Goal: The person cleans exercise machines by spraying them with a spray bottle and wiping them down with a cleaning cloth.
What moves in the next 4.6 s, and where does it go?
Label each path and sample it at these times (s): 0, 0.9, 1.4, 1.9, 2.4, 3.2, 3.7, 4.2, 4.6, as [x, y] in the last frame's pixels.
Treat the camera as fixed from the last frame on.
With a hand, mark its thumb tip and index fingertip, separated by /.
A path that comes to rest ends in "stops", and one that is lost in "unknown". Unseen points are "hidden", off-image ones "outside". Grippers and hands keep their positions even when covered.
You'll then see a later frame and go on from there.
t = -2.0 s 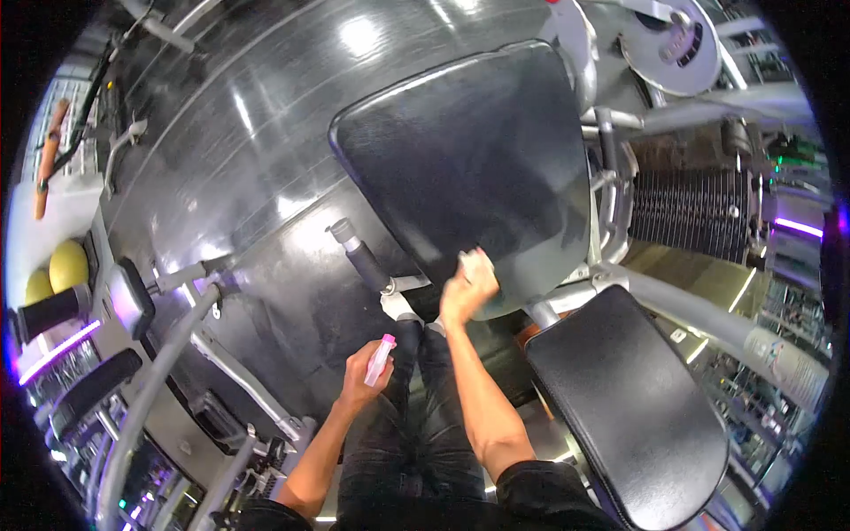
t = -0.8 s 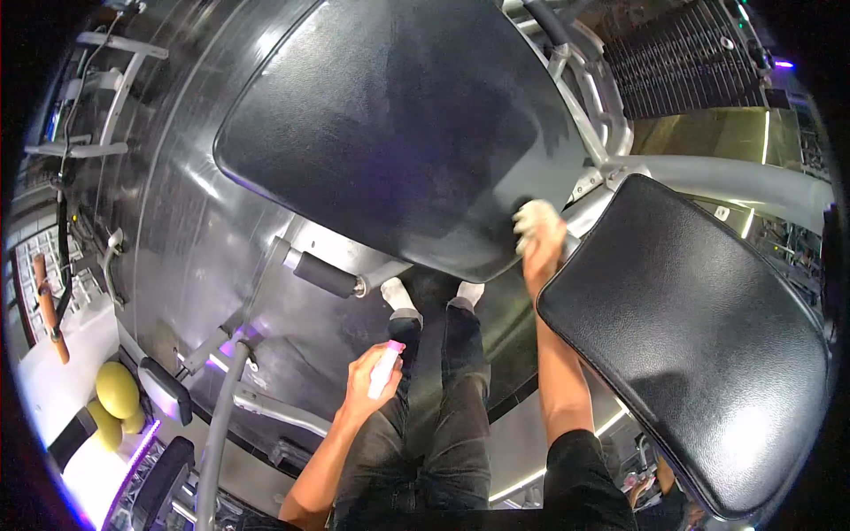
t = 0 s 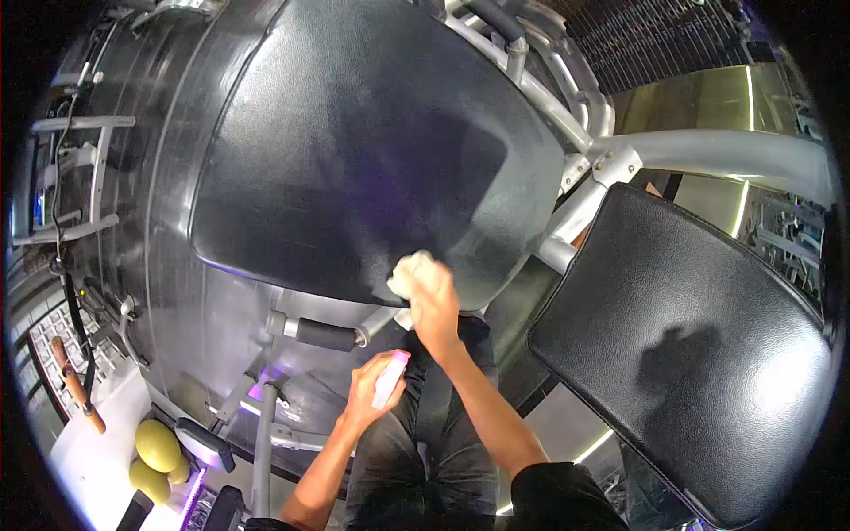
clear spray bottle with pink nozzle: [388, 382] [354, 385] [347, 381] [344, 383] [360, 399] [354, 424] [366, 438] [367, 453] [375, 456]
beige cleaning cloth: [413, 273] [395, 161] [564, 156] [553, 147] [313, 136] [346, 354] [320, 343] [354, 301] [296, 337]
left hand: [398, 376]/[401, 357] [370, 374]/[369, 358] [363, 367]/[363, 351] [358, 370]/[355, 353] [369, 386]/[365, 371] [357, 416]/[343, 405] [366, 429]/[356, 420] [370, 445]/[362, 438] [377, 448]/[369, 441]
right hand: [410, 285]/[405, 269] [407, 169]/[407, 137] [560, 158]/[569, 162] [547, 140]/[560, 137] [324, 156]/[300, 127] [357, 361]/[330, 363] [339, 349]/[307, 347] [320, 286]/[318, 280] [310, 344]/[282, 346]

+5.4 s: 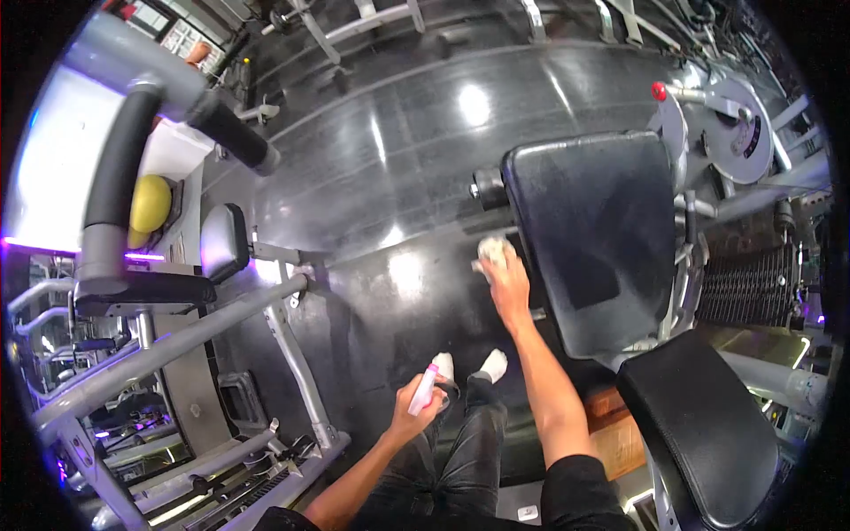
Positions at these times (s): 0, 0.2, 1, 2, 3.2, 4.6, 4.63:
clear spray bottle with pink nozzle: [426, 393] [420, 393] [323, 428] [265, 481] [147, 407] hidden hidden
beige cleaning cloth: [491, 254] [506, 293] [381, 297] [85, 214] [79, 221] hidden hidden
left hand: [437, 394]/[439, 380] [432, 393]/[433, 381] [340, 415]/[331, 402] [267, 468]/[248, 449] [143, 387]/[127, 360] unknown
right hand: [491, 269]/[483, 256] [504, 311]/[498, 296] [404, 316]/[398, 249] [101, 225]/[77, 215] [86, 250]/[82, 224] unknown

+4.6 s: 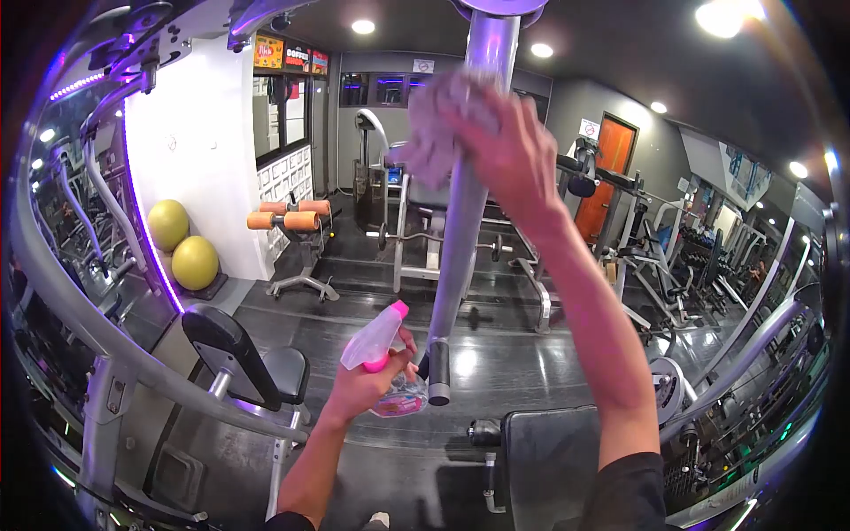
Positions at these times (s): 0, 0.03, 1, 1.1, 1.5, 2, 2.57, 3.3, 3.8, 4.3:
clear spray bottle with pink nozzle: [386, 372] [387, 372] [363, 372] [365, 375] [365, 383] [378, 390] [382, 416] [385, 423] [372, 422] [371, 424]
beige cleaning cloth: [445, 126] [449, 99] [450, 168] [436, 240] [425, 282] [435, 245] [428, 361] [470, 408] [440, 381] [447, 367]
left hand: [407, 354]/[408, 339] [408, 355]/[409, 341] [382, 359]/[383, 343] [383, 362]/[384, 347] [383, 372]/[384, 357] [395, 382]/[398, 370] [397, 411]/[399, 398] [401, 420]/[403, 404] [386, 417]/[388, 400] [385, 419]/[387, 404]
right hand: [474, 136]/[459, 119] [479, 112]/[465, 91] [472, 180]/[456, 150] [462, 247]/[445, 224] [455, 277]/[432, 261] [463, 259]/[450, 239] [445, 362]/[432, 352] [483, 395]/[479, 392] [454, 388]/[449, 374] [455, 372]/[450, 361]

